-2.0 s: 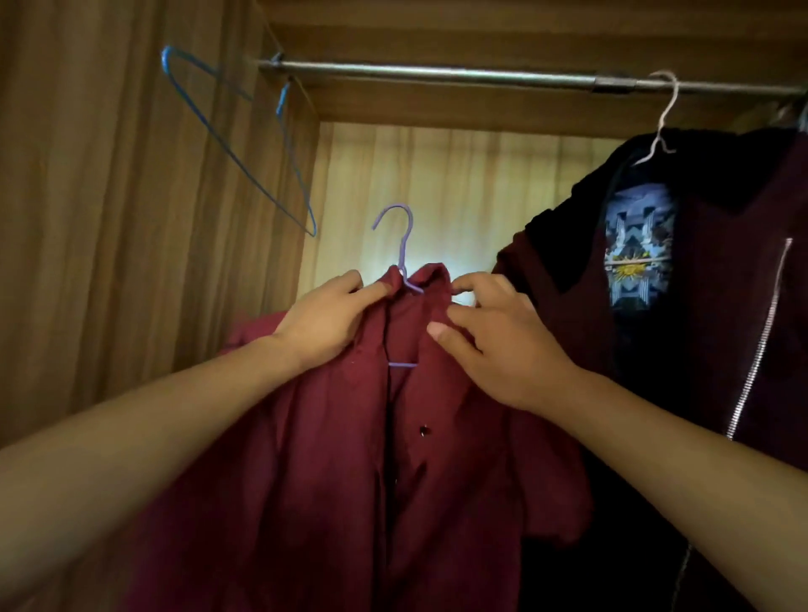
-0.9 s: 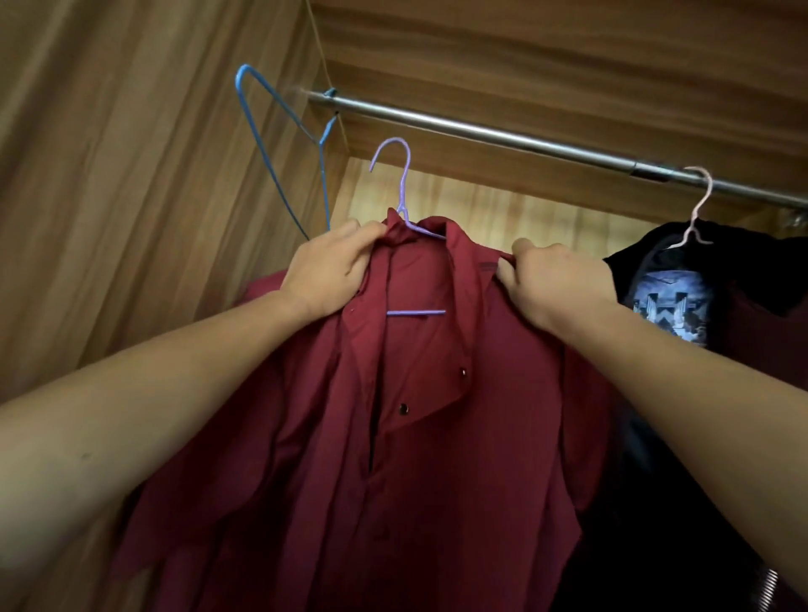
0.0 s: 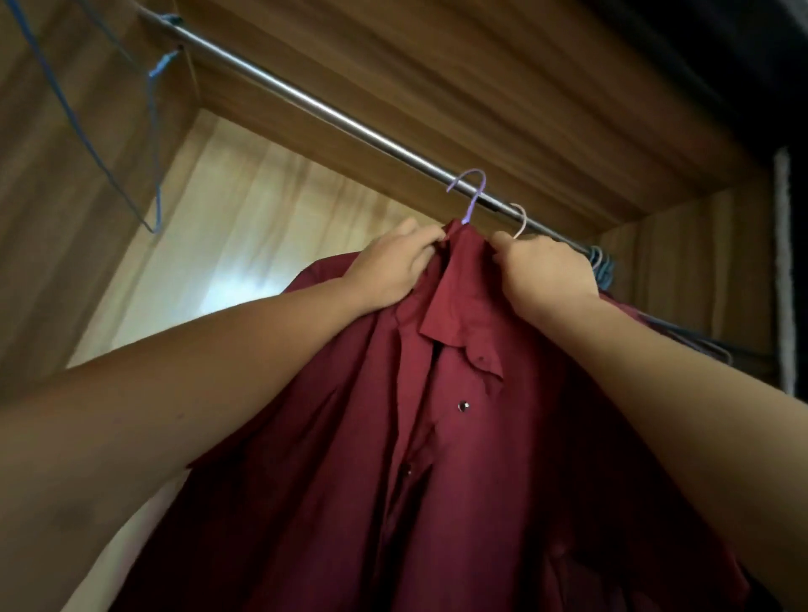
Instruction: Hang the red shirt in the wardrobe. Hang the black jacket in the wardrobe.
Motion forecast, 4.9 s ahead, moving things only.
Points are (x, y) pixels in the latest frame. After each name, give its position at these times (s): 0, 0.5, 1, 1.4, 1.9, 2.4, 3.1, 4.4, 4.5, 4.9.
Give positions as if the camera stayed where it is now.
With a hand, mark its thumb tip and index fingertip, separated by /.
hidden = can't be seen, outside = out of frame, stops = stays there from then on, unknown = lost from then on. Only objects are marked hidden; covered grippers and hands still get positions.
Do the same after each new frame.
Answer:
red short-sleeved shirt: (429, 448) (472, 415) (452, 402) (447, 415) (467, 428) (454, 455) (374, 503) hidden hidden hidden
purple clothes hanger: (465, 225) (497, 218) (479, 222) (473, 228) (470, 231) (470, 231) hidden hidden hidden hidden
left hand: (428, 252)/(440, 244) (442, 242)/(448, 245) (430, 241)/(437, 246) (434, 267)/(428, 267) (442, 309)/(450, 273) (399, 354)/(399, 328) outside unknown
right hand: (503, 254)/(495, 245) (534, 233)/(522, 226) (516, 237)/(508, 230) (484, 256)/(480, 246) (476, 296)/(477, 266) (405, 359)/(408, 356) outside unknown

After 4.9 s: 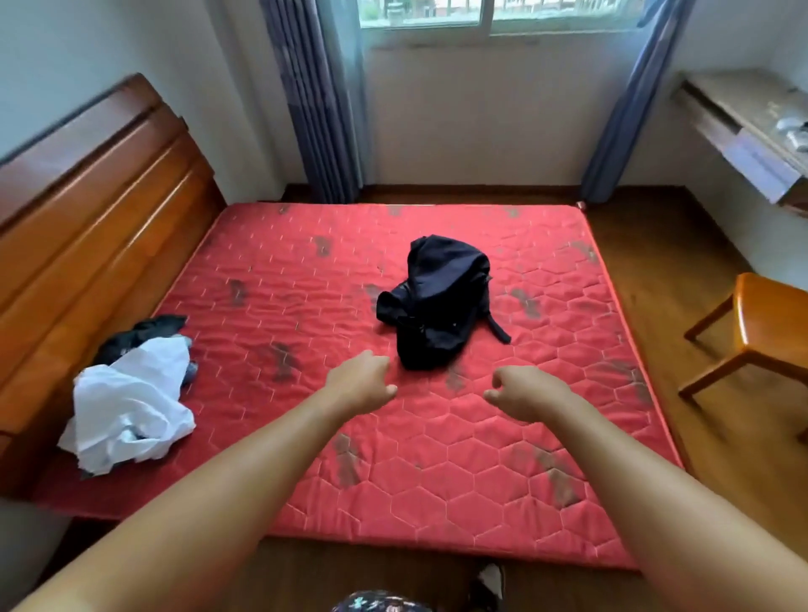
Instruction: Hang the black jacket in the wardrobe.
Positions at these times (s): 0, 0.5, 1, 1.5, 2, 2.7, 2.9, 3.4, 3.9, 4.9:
black jacket: (438, 298) (438, 298) (438, 298) (440, 290) (438, 294) (425, 330) (424, 333) (420, 317) (433, 294) (396, 188)
left hand: (396, 386)/(384, 373) (405, 353)/(397, 347) (427, 342)/(426, 338) (431, 352)/(434, 351) (439, 375)/(442, 376) (426, 373)/(412, 373) (433, 391)/(419, 379) (440, 358)/(437, 365) (426, 266)/(430, 248) outside
right hand: (484, 392)/(498, 398) (476, 346)/(484, 349) (465, 339)/(471, 339) (461, 354)/(466, 351) (447, 342)/(466, 340) (433, 386)/(434, 382) (442, 365)/(444, 363) (443, 341)/(443, 334) (429, 236)/(432, 234) (380, 186)/(379, 188)

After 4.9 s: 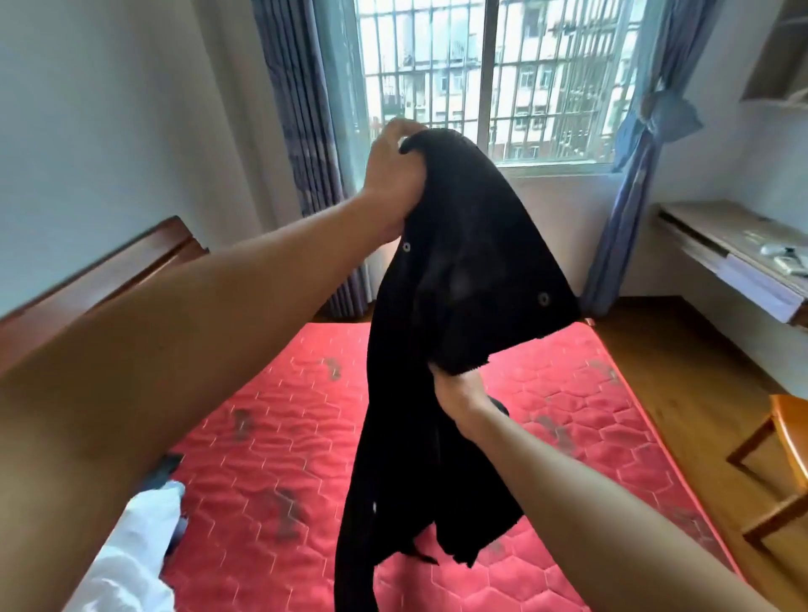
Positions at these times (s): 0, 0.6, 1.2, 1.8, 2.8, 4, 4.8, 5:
black jacket: (436, 347) (432, 427) (498, 403) (464, 402) (440, 432) (374, 411) (346, 395) (363, 390)
left hand: (418, 163)/(432, 141) (307, 340)/(293, 342) (500, 355)/(493, 347) (445, 261)/(444, 262) (395, 302)/(385, 276) (317, 286)/(328, 261) (198, 223)/(244, 188) (196, 233)/(261, 229)
right hand: (428, 358)/(426, 358) (438, 281)/(432, 292) (462, 238)/(454, 251) (502, 380)/(518, 367) (440, 305)/(442, 303) (432, 317)/(448, 319) (465, 283)/(432, 243) (473, 263)/(464, 256)

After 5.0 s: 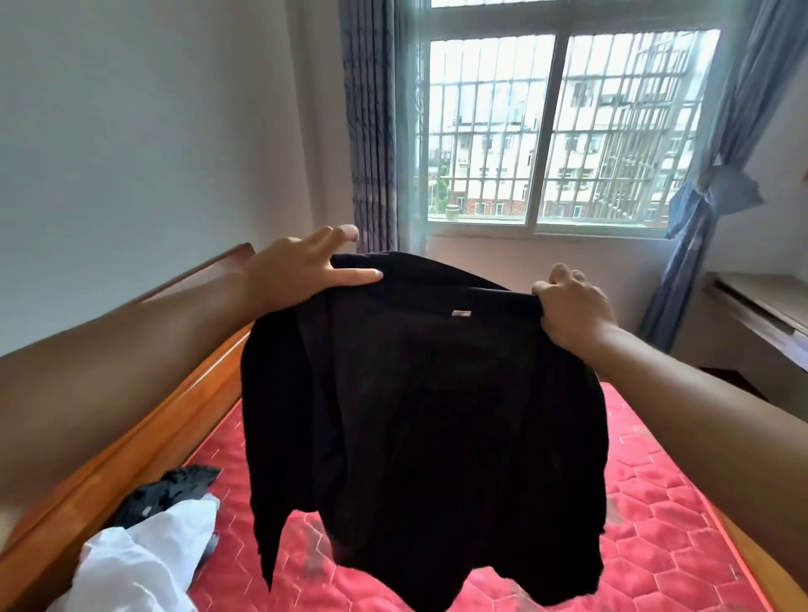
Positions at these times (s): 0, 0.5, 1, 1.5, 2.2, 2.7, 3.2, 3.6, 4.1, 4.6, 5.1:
black jacket: (429, 423) (507, 427) outside hidden hidden hidden hidden hidden hidden hidden hidden
left hand: (319, 262)/(376, 263) (440, 270)/(459, 274) outside unknown
right hand: (555, 312)/(545, 305) (707, 317)/(688, 316) outside unknown

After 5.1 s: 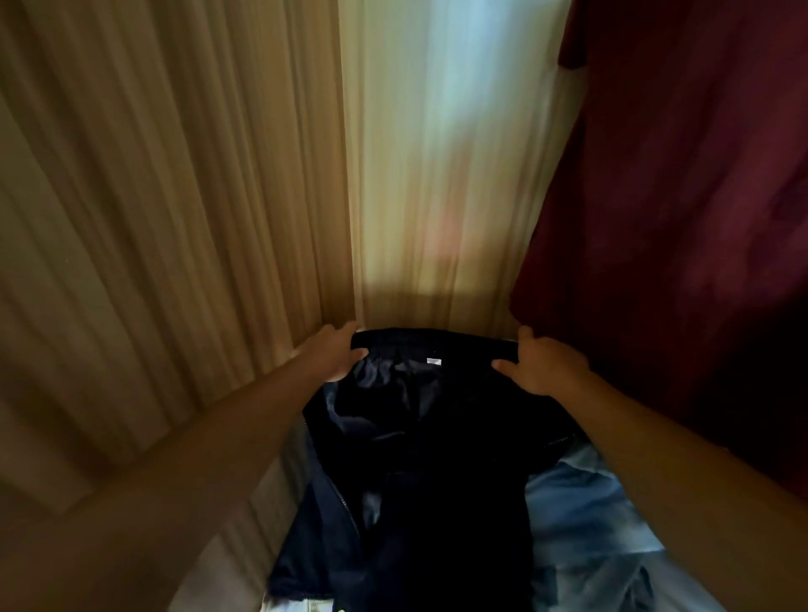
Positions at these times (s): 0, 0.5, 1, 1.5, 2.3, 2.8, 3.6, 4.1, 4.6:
black jacket: (423, 473) (457, 423) (457, 423) (457, 423) (457, 423) (457, 423) (419, 508) (424, 491) (420, 475)
blue wire hanger: outside outside outside outside outside (451, 151) (379, 359) (404, 349) (412, 341)
left hand: (366, 347)/(352, 325) (370, 221)/(349, 220) outside unknown
right hand: (492, 360)/(524, 332) (454, 222)/(477, 224) outside outside outside (512, 117)/(502, 154) (510, 390)/(527, 347) (464, 285)/(475, 294) (448, 245)/(444, 254)

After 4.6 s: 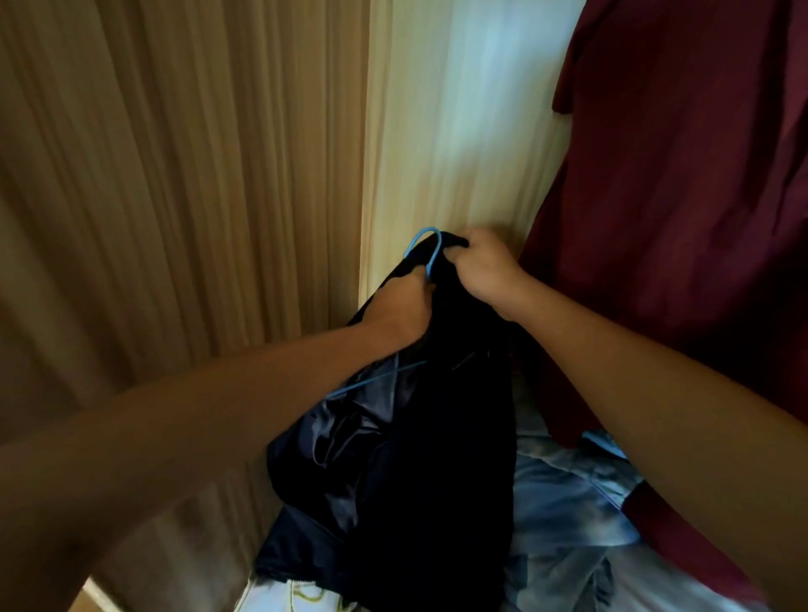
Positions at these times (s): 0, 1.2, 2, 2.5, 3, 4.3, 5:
black jacket: (410, 442) (414, 467) (441, 347) (454, 220) (531, 55) outside outside
blue wire hanger: (410, 338) (446, 344) (475, 176) outside outside outside outside
left hand: (426, 285)/(423, 289) (337, 341)/(340, 346) (387, 156)/(386, 166) outside outside outside outside
right hand: (448, 253)/(444, 261) (480, 334)/(504, 321) (529, 149)/(569, 129) outside outside unknown

